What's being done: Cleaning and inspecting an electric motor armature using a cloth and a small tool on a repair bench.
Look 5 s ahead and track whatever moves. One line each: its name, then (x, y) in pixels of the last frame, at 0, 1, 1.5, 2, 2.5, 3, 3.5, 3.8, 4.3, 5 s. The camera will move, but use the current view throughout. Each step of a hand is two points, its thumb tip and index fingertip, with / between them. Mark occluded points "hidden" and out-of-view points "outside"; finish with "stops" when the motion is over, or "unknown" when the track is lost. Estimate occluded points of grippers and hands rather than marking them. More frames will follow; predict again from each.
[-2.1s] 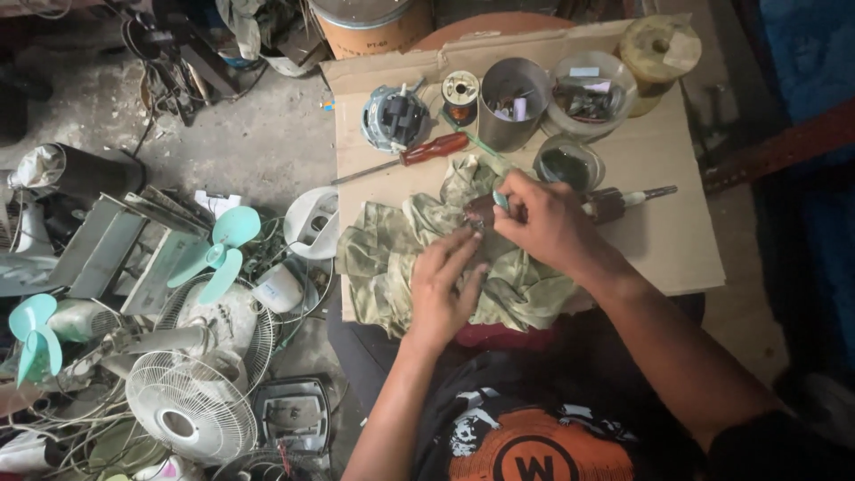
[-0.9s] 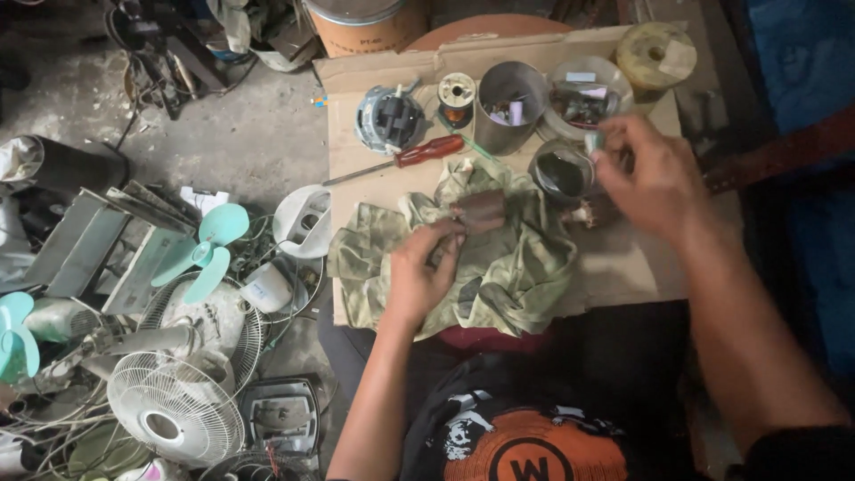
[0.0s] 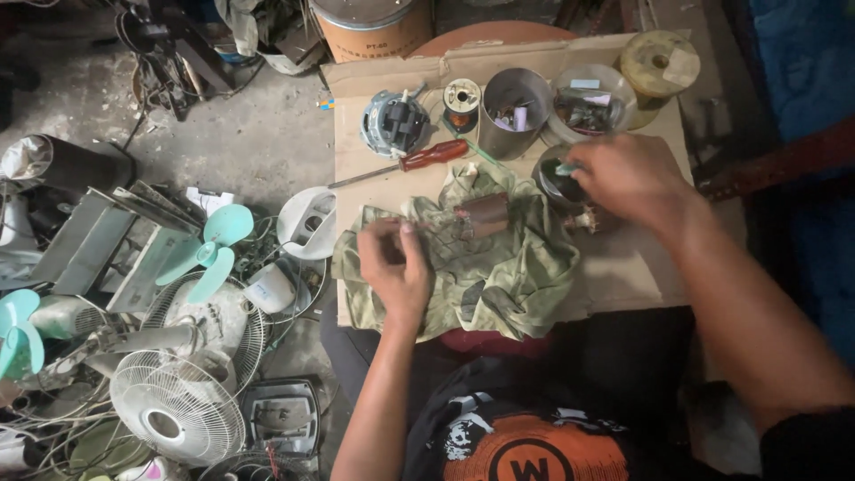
small teal brush: (566, 168) (464, 219) (472, 206) (554, 168) (555, 174) (571, 176) (477, 211) (496, 206) (474, 207) hidden
rusty brown motor stator: (481, 215) (466, 231) (474, 225) (482, 217) (485, 218) (484, 218) (474, 224) (477, 219) stops
left hand: (404, 225)/(403, 228) (461, 241)/(465, 236) (462, 243)/(463, 237) (466, 242)/(467, 238) (468, 240)/(471, 236) (467, 242)/(468, 237) stops
right hand: (579, 177)/(578, 171) (475, 219)/(463, 213) (480, 200)/(471, 192) (563, 184)/(561, 164) (568, 180)/(563, 168) (585, 189)/(573, 168) (485, 215)/(473, 204) (502, 210)/(497, 202) (486, 211)/(479, 205) (498, 243)/(481, 234)

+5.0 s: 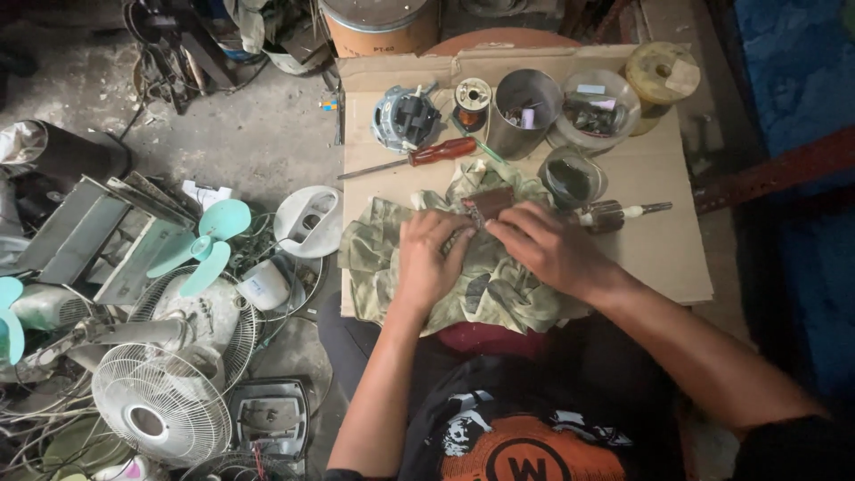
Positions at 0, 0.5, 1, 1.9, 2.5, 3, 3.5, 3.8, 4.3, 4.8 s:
small teal brush: hidden hidden (471, 194) (503, 193) (499, 180) (506, 189) (505, 188) (480, 193) (484, 195) (495, 197)
rusty brown motor stator: (488, 207) (483, 204) (482, 210) (486, 203) (480, 200) (481, 198) (480, 198) (471, 202) (468, 198) (478, 196)
left hand: (472, 230)/(473, 225) (470, 231)/(471, 226) (471, 231)/(473, 224) (474, 223)/(478, 219) (475, 210)/(473, 214) (471, 223)/(471, 211) stops
right hand: (507, 235)/(492, 225) (492, 225)/(483, 226) (479, 191)/(477, 195) (509, 197)/(495, 183) (504, 191)/(490, 186) (506, 198)/(505, 184) (504, 197)/(506, 191) (486, 209)/(484, 209) (484, 209)/(481, 210) (494, 214)/(495, 218)

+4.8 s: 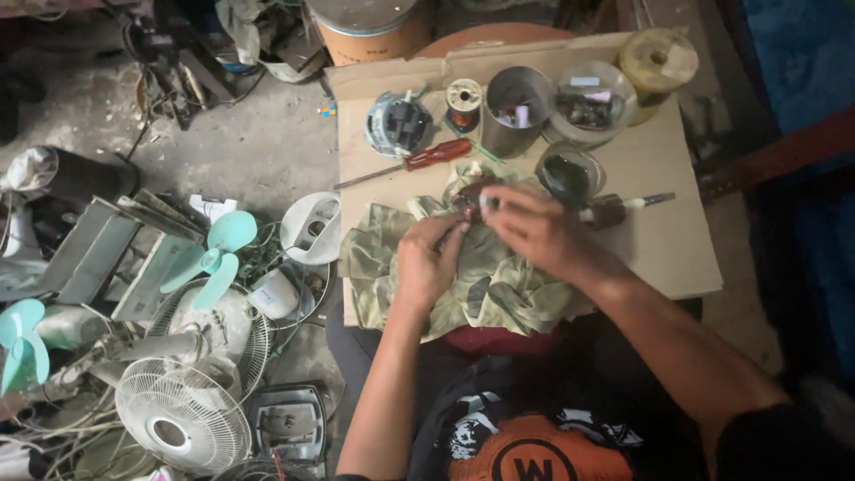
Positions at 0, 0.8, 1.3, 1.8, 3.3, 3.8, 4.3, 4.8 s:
small teal brush: (489, 200) (499, 194) (500, 197) (497, 187) (570, 174) (531, 159) stops
rusty brown motor stator: (472, 200) (474, 196) (473, 195) (477, 204) (484, 205) (481, 206) (480, 225) (458, 222)
left hand: (466, 227)/(467, 218) (467, 223)/(465, 215) (464, 221)/(464, 215) (474, 232)/(472, 226) (477, 233)/(475, 227) (472, 235)/(472, 227) (468, 256)/(470, 247) (456, 249)/(451, 241)
right hand: (489, 217)/(490, 221) (500, 205)/(503, 205) (495, 204)/(502, 202) (493, 195)/(503, 201) (576, 185)/(574, 170) (525, 210)/(525, 199) (568, 225)/(575, 199) (481, 265)/(492, 206)

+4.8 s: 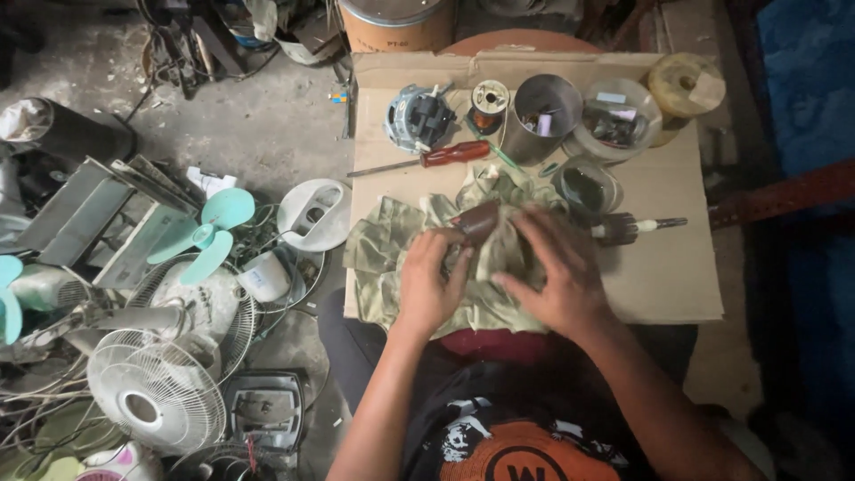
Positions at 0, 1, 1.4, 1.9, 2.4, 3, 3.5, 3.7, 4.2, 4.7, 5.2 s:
rusty brown motor stator: (473, 224) (487, 230) (482, 226) (482, 223) (480, 229) (479, 228) (480, 228) (478, 228) (493, 233) stops
left hand: (468, 251)/(464, 243) (489, 262)/(491, 249) (483, 259)/(484, 247) (478, 264)/(478, 253) (484, 258)/(483, 250) (489, 257)/(482, 251) (489, 256)/(480, 251) (485, 255)/(476, 252) (484, 260)/(487, 251) stops
right hand: (492, 270)/(513, 212) (516, 224)/(518, 203) (499, 241)/(494, 235) (489, 241)/(488, 227) (513, 216)/(517, 217) (515, 223)/(517, 229) (515, 225)/(519, 229) (509, 230)/(513, 235) (547, 231)/(543, 215) (520, 215)/(518, 212) (523, 226)/(525, 227)

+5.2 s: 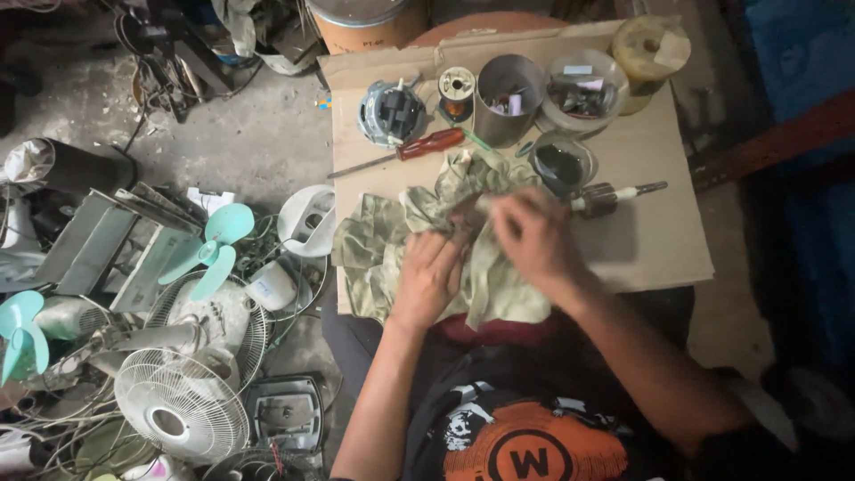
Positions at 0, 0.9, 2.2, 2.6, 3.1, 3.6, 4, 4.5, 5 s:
rusty brown motor stator: (465, 220) (463, 215) (467, 224) (476, 224) (469, 227) (470, 230) (447, 236) (452, 226) (457, 219)
left hand: (461, 246)/(470, 236) (472, 239)/(453, 195) (479, 244)/(457, 201) (484, 247)/(470, 210) (488, 251)/(449, 203) (473, 250)/(463, 209) (457, 250)/(441, 210) (469, 241)/(442, 204) (466, 243)/(437, 210)
right hand: (498, 206)/(501, 207) (484, 225)/(471, 216) (507, 214)/(507, 209) (516, 200)/(496, 192) (517, 201)/(504, 192) (546, 199)/(540, 187) (471, 222)/(455, 217) (489, 200)/(483, 193) (523, 221)/(516, 200)

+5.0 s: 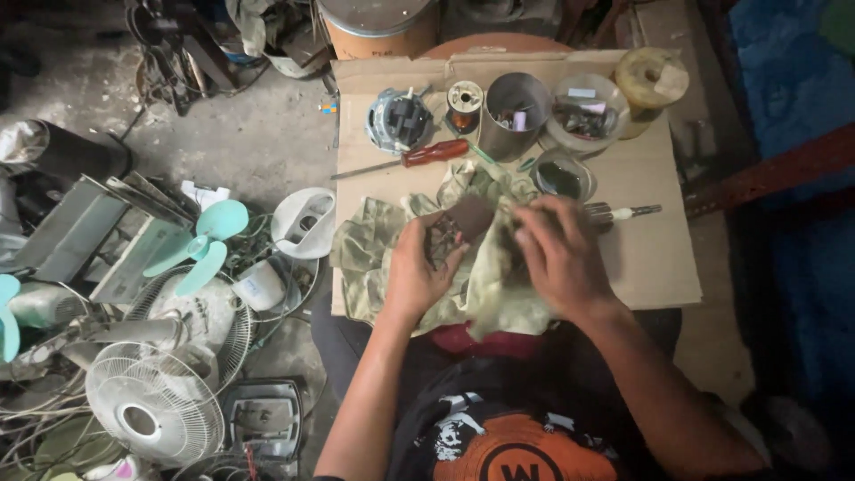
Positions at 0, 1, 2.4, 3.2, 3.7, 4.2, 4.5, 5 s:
rusty brown motor stator: (458, 227) (447, 237) (445, 237) (447, 239) (444, 219) (391, 218) (413, 222) (432, 220)
left hand: (466, 251)/(439, 216) (451, 253)/(440, 218) (461, 253)/(441, 219) (459, 255)/(444, 218) (443, 229)/(427, 200) (365, 196)/(417, 203) (384, 201)/(415, 217) (404, 201)/(433, 212)
right hand: (523, 232)/(518, 211) (473, 226)/(491, 194) (484, 213)/(502, 231) (489, 219)/(508, 231) (523, 241)/(511, 225) (496, 257)/(487, 249) stops

